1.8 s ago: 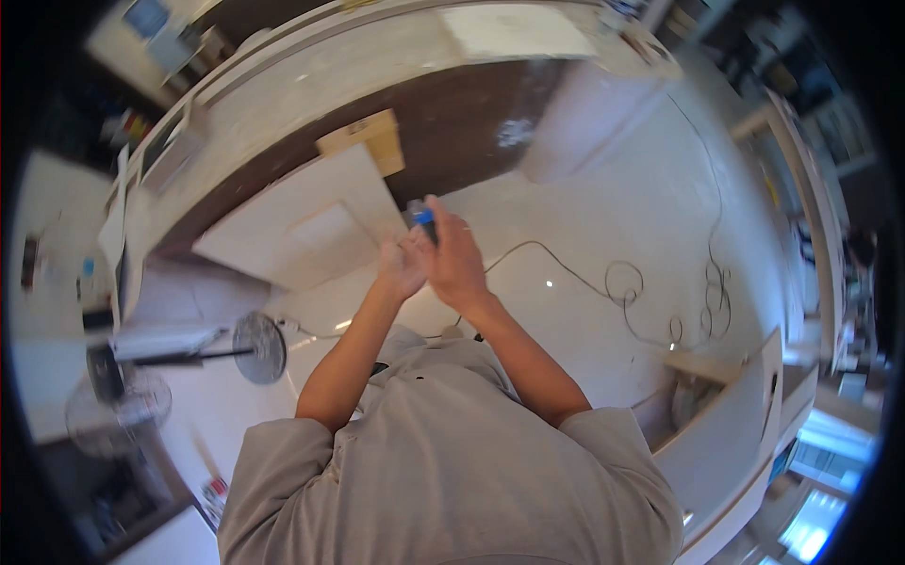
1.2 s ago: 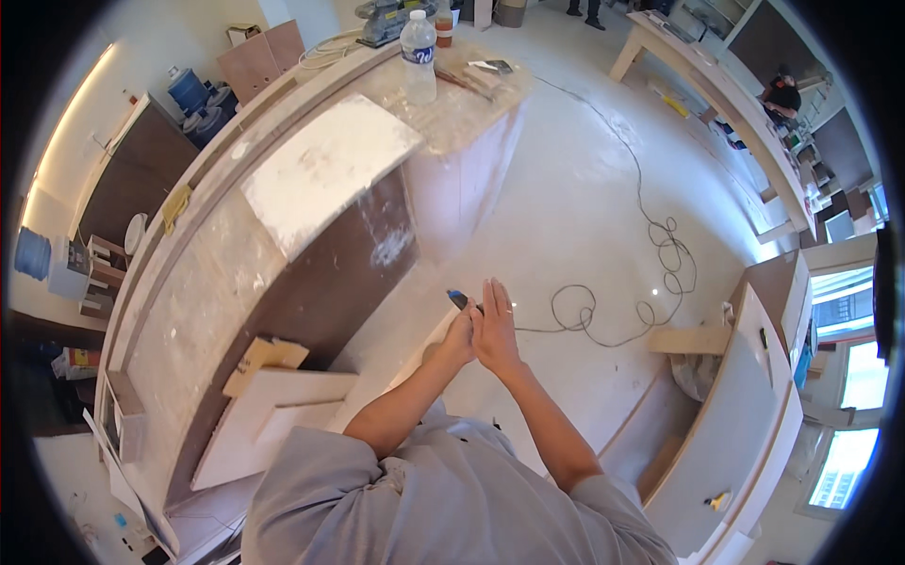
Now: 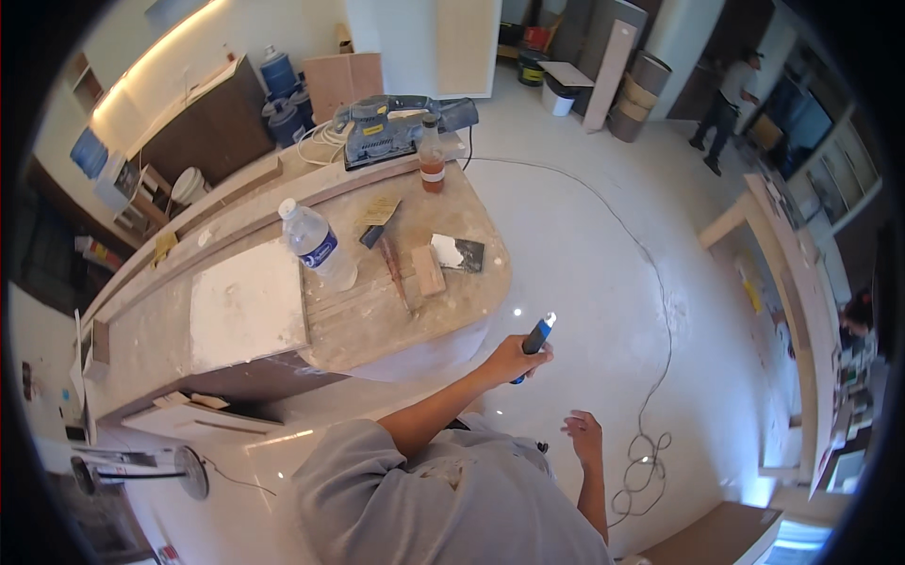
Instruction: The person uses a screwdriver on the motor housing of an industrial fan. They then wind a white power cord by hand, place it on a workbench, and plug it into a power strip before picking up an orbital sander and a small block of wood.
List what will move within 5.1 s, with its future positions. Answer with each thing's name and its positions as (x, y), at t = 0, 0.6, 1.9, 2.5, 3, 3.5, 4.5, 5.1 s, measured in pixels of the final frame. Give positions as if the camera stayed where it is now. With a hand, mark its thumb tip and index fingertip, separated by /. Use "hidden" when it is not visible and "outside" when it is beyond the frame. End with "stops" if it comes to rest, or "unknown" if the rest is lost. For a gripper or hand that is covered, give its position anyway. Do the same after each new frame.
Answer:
blue and black utility knife: (533, 343) (462, 241) (545, 156) (543, 121) (518, 71) (548, 80) (531, 73) (515, 75)
white extension cord with power strip: (322, 141) (322, 141) (399, 79) (503, 70) (510, 75) (526, 86) (521, 78) (510, 81)
left hand: (551, 356)/(550, 355) (477, 222)/(480, 233) (539, 144)/(540, 151) (540, 107)/(531, 115) (515, 64)/(511, 67) (535, 73)/(525, 75) (531, 74)/(521, 68) (510, 70)/(513, 76)
right hand: (576, 415)/(572, 423) (494, 118)/(487, 119) (401, 46)/(397, 48) (501, 49)/(495, 51) (505, 58)/(500, 63) (517, 72)/(514, 75) (500, 73)/(497, 74) (535, 96)/(531, 97)

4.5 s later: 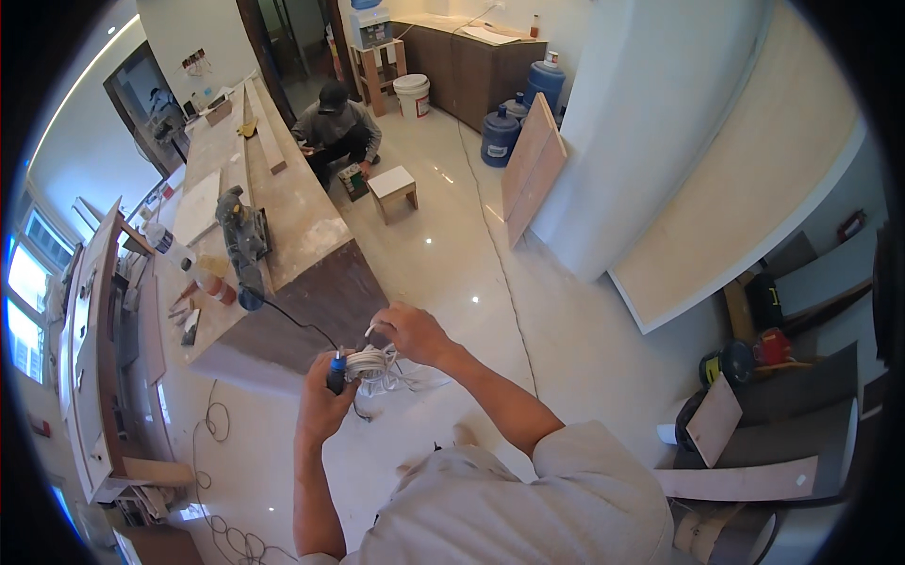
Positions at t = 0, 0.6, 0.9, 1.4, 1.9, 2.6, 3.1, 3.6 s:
blue and black utility knife: (337, 374) (328, 349) (287, 390) (258, 475) (312, 480) outside outside outside
white extension cord with power strip: (373, 366) (375, 349) (349, 377) (320, 468) (349, 471) (351, 490) (309, 544) (309, 547)
left hand: (358, 379)/(349, 356) (356, 339)/(348, 348) (318, 379)/(310, 378) (282, 457)/(278, 462) (328, 488)/(320, 484) outside outside outside
right hand: (379, 329)/(381, 324) (393, 402)/(390, 395) (393, 401)/(380, 397) (353, 459)/(352, 449) (349, 462)/(342, 447) (333, 525)/(321, 514) outside (296, 530)/(295, 524)

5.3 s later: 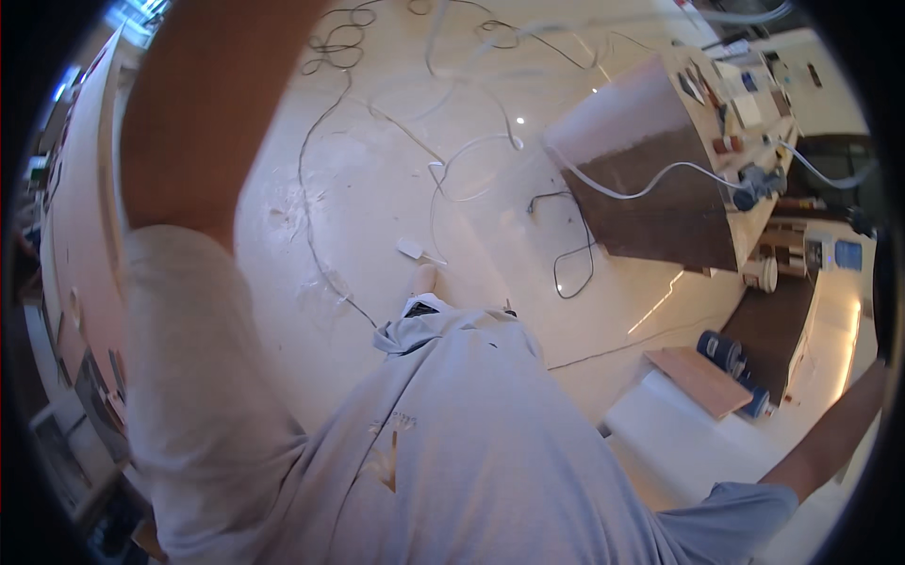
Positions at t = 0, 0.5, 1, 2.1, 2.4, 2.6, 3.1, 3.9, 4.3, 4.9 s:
blue and black utility knife: hidden hidden (436, 257) (361, 518) (293, 511) (269, 515) (296, 546) (242, 547) stops
white extension cord with power strip: hidden hidden (636, 295) (378, 461) (308, 504) (274, 500) (234, 486) (181, 473) (171, 472) (164, 484)

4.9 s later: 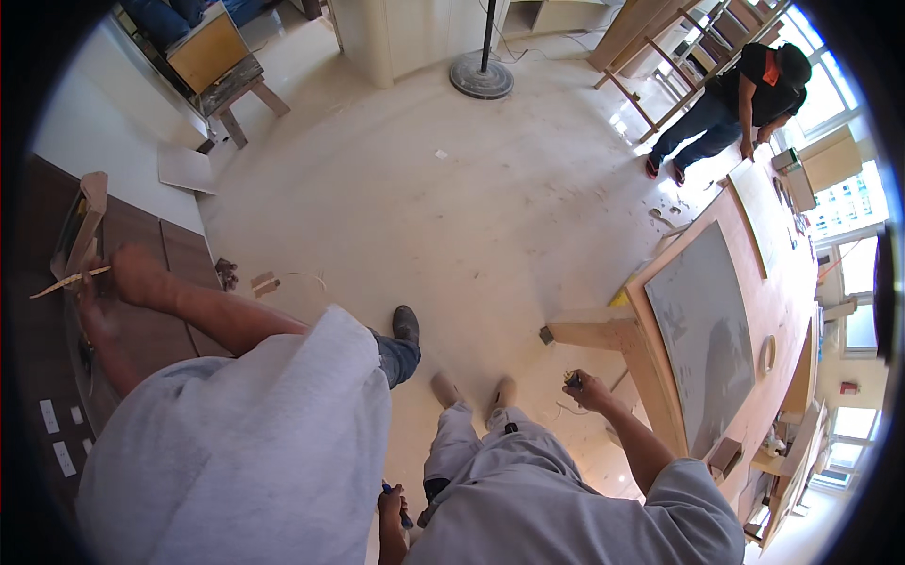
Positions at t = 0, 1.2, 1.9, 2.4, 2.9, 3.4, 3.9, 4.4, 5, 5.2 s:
blue and black utility knife: (394, 503) (600, 368) (626, 510) outside outside (708, 539) (699, 545) (703, 540) (732, 514) (742, 512)
white extension cord with power strip: (570, 403) (635, 491) outside outside outside (671, 556) (666, 561) outside (688, 563) (698, 564)
left hand: (400, 486)/(402, 491) (609, 380)/(600, 373) (631, 518)/(623, 515) outside outside (713, 542)/(709, 539) (696, 552)/(703, 543) (700, 543)/(705, 538) (729, 519)/(730, 514) (738, 518)/(739, 513)
right hand: (563, 389)/(572, 381) (649, 489)/(644, 490) outside outside outside outside outside outside outside outside

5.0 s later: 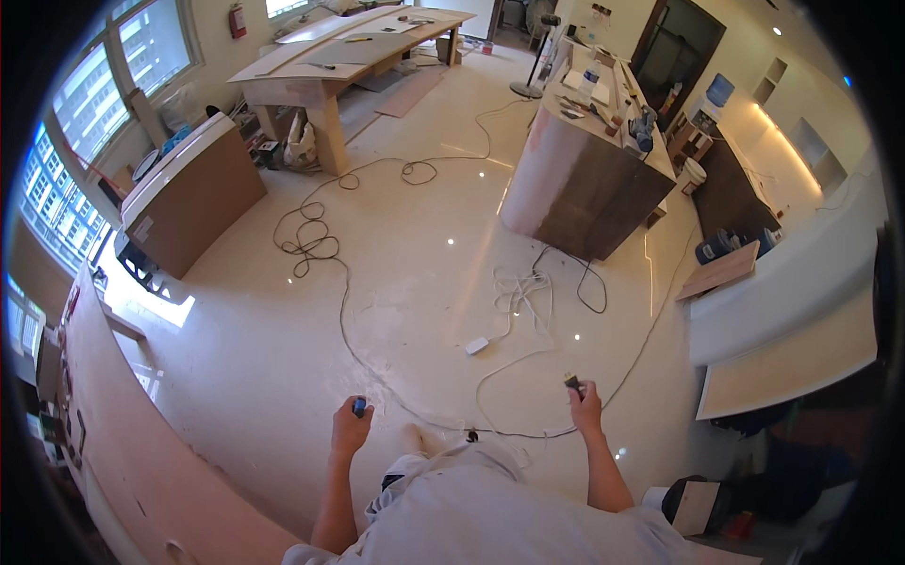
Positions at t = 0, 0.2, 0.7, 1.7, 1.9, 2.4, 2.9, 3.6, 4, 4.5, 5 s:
blue and black utility knife: (359, 407) (346, 347) (325, 265) (408, 84) (385, 109) (424, 85) (455, 53) (490, 66) (492, 68) (493, 69) (482, 56)
white extension cord with power strip: (509, 353) (507, 309) (540, 188) (500, 41) (507, 37) (511, 31) (528, 71) (527, 105) (526, 105) (522, 104) (505, 288)
left hand: (371, 407)/(363, 401) (362, 347)/(354, 342) (336, 265)/(332, 269) (414, 83)/(408, 87) (393, 109)/(384, 112) (429, 85)/(422, 88) (459, 54)/(455, 56) (494, 68)/(491, 70) (496, 69)/(493, 72) (497, 70)/(494, 72) (485, 57)/(484, 58)
right hand: (573, 390)/(579, 384) (563, 332)/(568, 331) (571, 129)/(575, 130) (507, 21)/(511, 23) (507, 23)/(510, 24) (516, 18)/(517, 18) (526, 66)/(528, 67) (526, 102)/(528, 104) stops

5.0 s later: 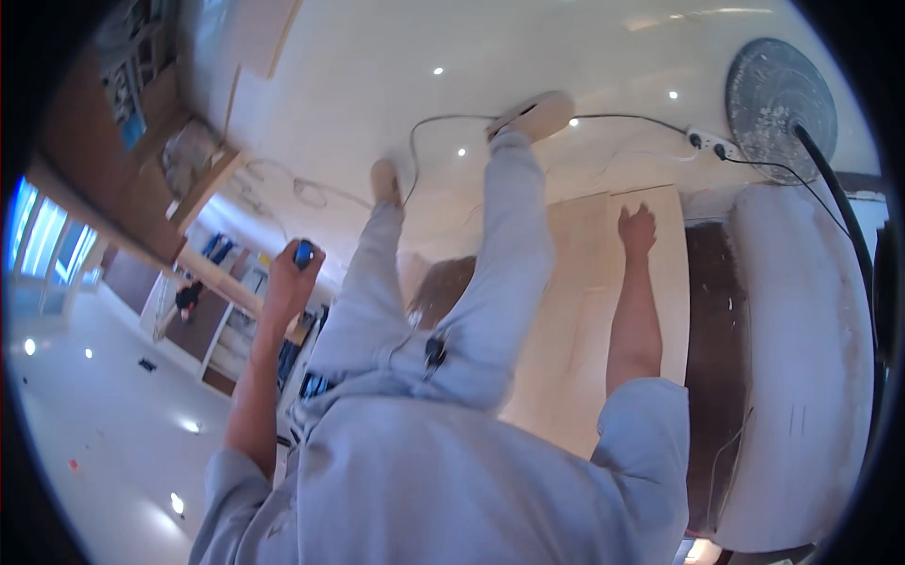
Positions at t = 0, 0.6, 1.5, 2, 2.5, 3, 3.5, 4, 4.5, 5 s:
blue and black utility knife: (303, 256) (250, 296) (259, 291) (288, 306) (259, 319) (286, 335) (307, 345) (338, 359) (309, 316) (296, 298)
white extension cord with power strip: (636, 160) (636, 160) (636, 160) (636, 160) (636, 160) (636, 160) (636, 160) (636, 160) (636, 160) (372, 260)
left hand: (321, 255)/(315, 255) (259, 300)/(260, 300) (258, 293)/(265, 291) (283, 304)/(290, 303) (256, 322)/(262, 319) (283, 336)/(288, 335) (304, 345)/(308, 343) (335, 358)/(338, 357) (309, 317)/(307, 315) (297, 299)/(296, 298)
right hand: (623, 209)/(645, 205) (614, 256)/(626, 260) (193, 213)/(196, 208) (198, 270)/(199, 266) (236, 316)/(237, 313) (265, 329)/(266, 326) (280, 333)/(281, 331) (301, 339)/(301, 336) (335, 289)/(336, 287) (354, 266)/(358, 264)

